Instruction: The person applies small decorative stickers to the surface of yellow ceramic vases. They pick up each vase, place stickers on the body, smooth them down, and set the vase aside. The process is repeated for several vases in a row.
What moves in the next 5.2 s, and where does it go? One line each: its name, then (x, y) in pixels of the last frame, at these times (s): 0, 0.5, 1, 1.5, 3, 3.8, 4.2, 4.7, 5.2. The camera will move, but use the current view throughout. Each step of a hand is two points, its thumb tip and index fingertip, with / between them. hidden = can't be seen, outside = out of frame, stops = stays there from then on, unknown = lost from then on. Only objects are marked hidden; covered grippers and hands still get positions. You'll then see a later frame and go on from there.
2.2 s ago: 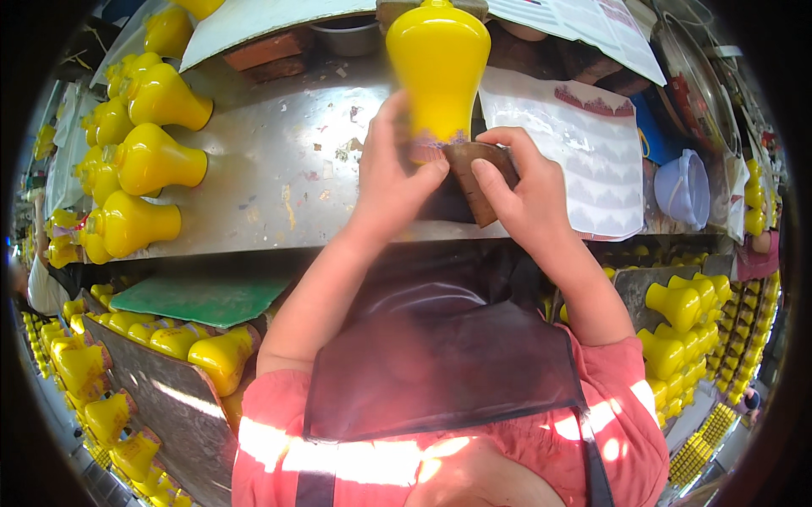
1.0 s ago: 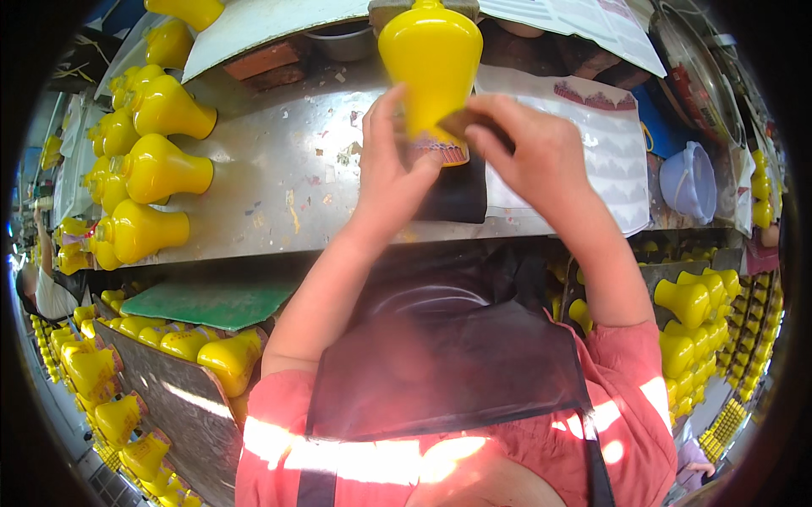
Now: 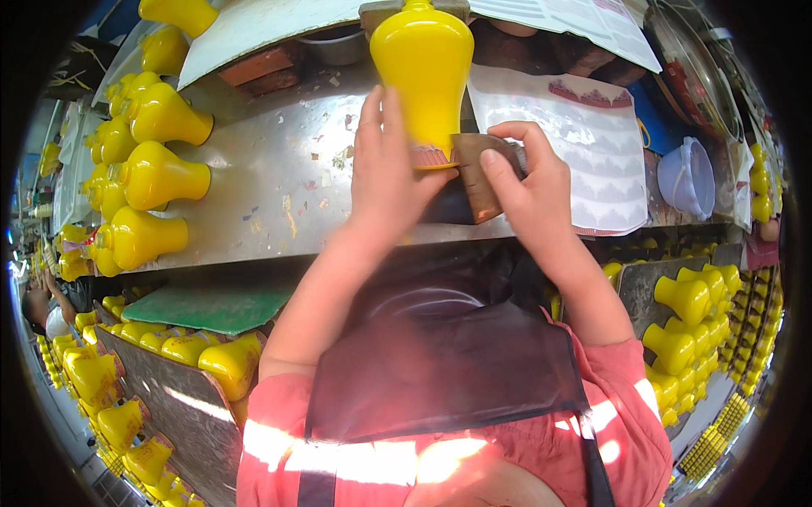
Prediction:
yellow ceramic vase: (424, 79) (423, 77) (424, 77) (423, 75) (422, 70) (425, 77) (420, 77) (414, 76) (408, 72)
flat brown scraper: (482, 172) (456, 184) (467, 129) (458, 184) (415, 148) (449, 130) (467, 118) (448, 112) (439, 132)
left hand: (436, 162)/(404, 83) (430, 159)/(406, 88) (436, 162)/(390, 91) (427, 156)/(425, 93) (439, 164)/(389, 86) (450, 167)/(402, 82) (438, 164)/(384, 80) (424, 164)/(373, 87) (419, 157)/(392, 86)
right hand: (485, 154)/(491, 134) (464, 171)/(470, 151) (471, 135)/(474, 109) (472, 161)/(478, 140) (436, 145)/(419, 127) (466, 131)/(458, 102) (474, 137)/(470, 106) (458, 117)/(452, 83) (445, 122)/(448, 85)

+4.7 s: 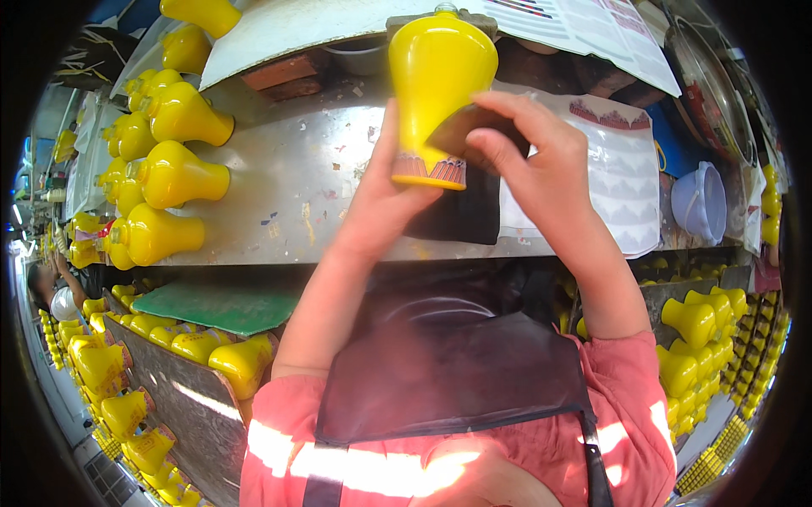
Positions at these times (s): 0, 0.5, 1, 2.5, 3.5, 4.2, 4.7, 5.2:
yellow ceramic vase: (439, 94) (435, 91) (433, 89) (452, 98) (438, 107) (434, 110) (441, 105) (451, 99)
flat brown scraper: (472, 134) (463, 154) (450, 142) (414, 210) (639, 85) (649, 114) (644, 132) (637, 110)
calligraphy decal sticker: hidden hidden hidden (637, 41) (637, 41) (637, 41) (636, 47) (593, 59)
left hand: (446, 183)/(398, 101) (442, 178)/(417, 103) (417, 175)/(414, 113) (418, 112)/(403, 64) (433, 125)/(413, 85) (425, 124)/(409, 92) (432, 114)/(378, 63) (454, 104)/(420, 61)
right hand: (482, 140)/(478, 105) (469, 144)/(473, 107) (460, 140)/(470, 104) (433, 223)/(429, 210) (641, 43)/(639, 39) (654, 72)/(645, 57) (647, 88)/(640, 68) (595, 48)/(588, 60)

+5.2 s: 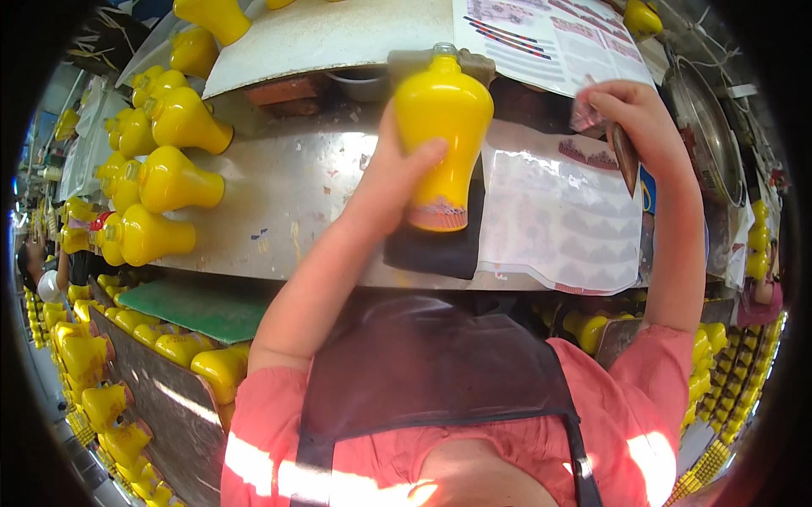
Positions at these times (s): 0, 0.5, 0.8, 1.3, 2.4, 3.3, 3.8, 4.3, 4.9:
flat brown scraper: (624, 157) (584, 164) (554, 170) (495, 182) (502, 225) (488, 227) (486, 227) (499, 204) (505, 185)
calligraphy decal sticker: (585, 109) (445, 118) (449, 121) (445, 126) (448, 130) (449, 134) (450, 133) (449, 124) (446, 122)
left hand: (445, 144)/(418, 96) (432, 106)/(401, 69) (445, 104)/(417, 74) (456, 167)/(401, 93) (419, 159)/(390, 101) (437, 170)/(392, 107) (434, 175)/(394, 108) (435, 162)/(391, 89) (460, 159)/(428, 84)
right hand: (590, 94)/(581, 104) (458, 189)/(459, 163) (444, 208)/(459, 189) (463, 128)/(442, 83) (473, 177)/(498, 100) (459, 173)/(499, 102) (459, 177)/(497, 103) (478, 141)/(483, 83) (470, 135)/(453, 80)

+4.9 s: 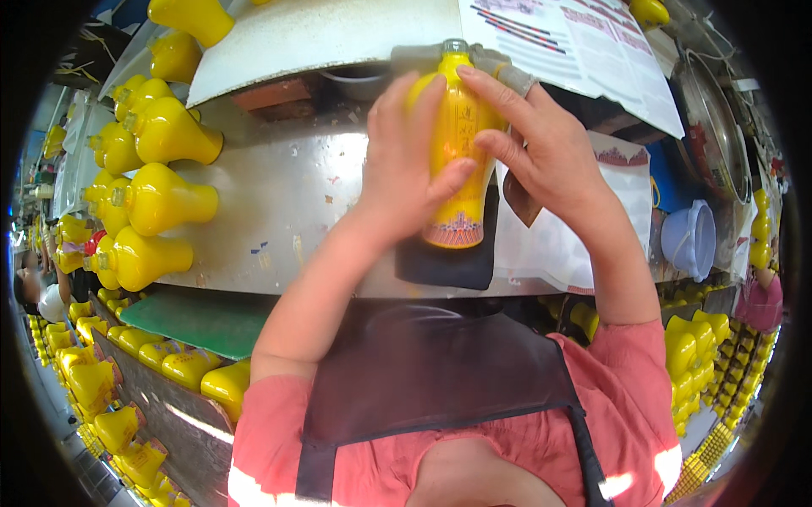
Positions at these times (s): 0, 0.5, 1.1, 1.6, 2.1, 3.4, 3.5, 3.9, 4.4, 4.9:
flat brown scraper: (523, 195) (521, 200) (548, 112) (447, 215) (522, 143) (505, 221) (501, 221) (494, 186) (502, 170) (513, 158)
left hand: (473, 165)/(437, 83) (476, 170)/(440, 83) (471, 166)/(424, 80) (418, 145)/(393, 94) (435, 180)/(397, 117) (432, 172)/(396, 113) (435, 174)/(395, 115) (464, 149)/(450, 76) (470, 156)/(431, 72) (470, 158)/(415, 77)
right hand: (484, 139)/(465, 80) (481, 147)/(460, 90) (527, 55)/(509, 49) (485, 214)/(466, 210) (519, 139)/(537, 117) (480, 178)/(487, 125) (482, 176)/(488, 125) (474, 132)/(499, 80) (473, 112)/(487, 83) (469, 96)/(476, 93)

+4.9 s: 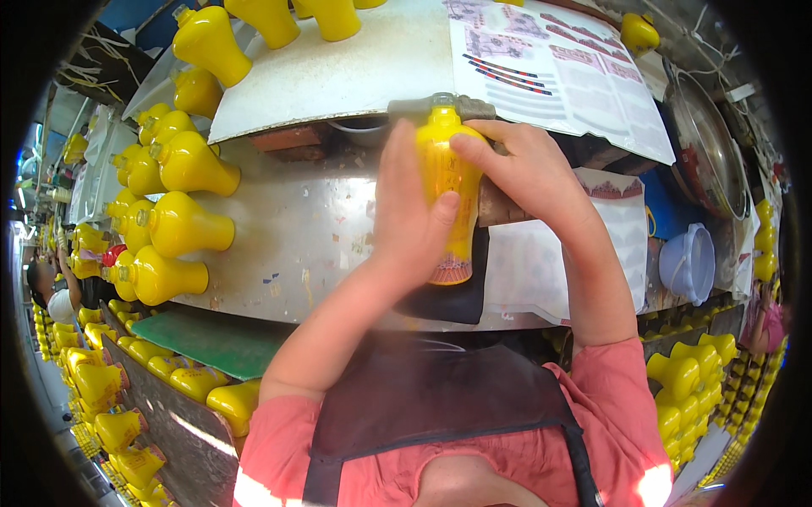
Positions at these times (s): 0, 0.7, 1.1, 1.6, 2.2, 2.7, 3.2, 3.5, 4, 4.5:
flat brown scraper: (500, 200) (513, 195) (490, 245) (488, 259) (492, 258) (512, 177) (480, 148) (487, 241) (491, 238) (511, 225)
left hand: (462, 202)/(410, 128) (440, 202)/(398, 137) (448, 217)/(398, 154) (434, 217)/(389, 152) (444, 222)/(390, 152) (448, 225)/(388, 148) (452, 170)/(416, 122) (433, 134)/(427, 121) (427, 130)/(433, 123) (424, 142)/(428, 123)
right hand: (456, 146)/(467, 140) (476, 136)/(480, 126) (455, 214)/(493, 134) (457, 223)/(485, 143) (458, 219)/(487, 142) (504, 169)/(505, 148) (489, 143)/(492, 119) (466, 181)/(459, 150) (461, 186)/(458, 136) (490, 151)/(480, 123)

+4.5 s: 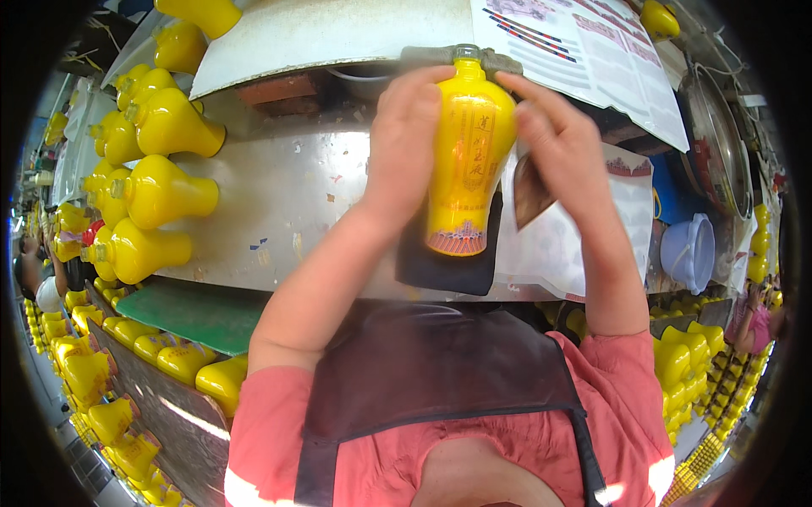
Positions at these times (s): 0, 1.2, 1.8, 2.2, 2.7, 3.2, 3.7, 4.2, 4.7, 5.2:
flat brown scraper: (530, 193) (508, 195) (518, 145) (484, 95) (517, 59) (514, 67) (518, 122) (518, 170) (522, 120) (483, 88)
left hand: (440, 95)/(443, 75) (457, 171)/(396, 102) (459, 180)/(397, 105) (481, 168)/(416, 84) (458, 90)/(445, 78) (460, 83)/(451, 75) (452, 72)/(454, 64) (445, 87)/(439, 70) (442, 101)/(438, 75) (460, 128)/(435, 76)
right hand: (514, 111)/(503, 80) (507, 207)/(512, 185) (508, 149)/(522, 119) (491, 77)/(485, 51) (522, 39)/(519, 17) (518, 67)/(516, 43) (455, 261)/(427, 252) (522, 180)/(532, 161) (526, 118)/(538, 91) (490, 76)/(482, 50)

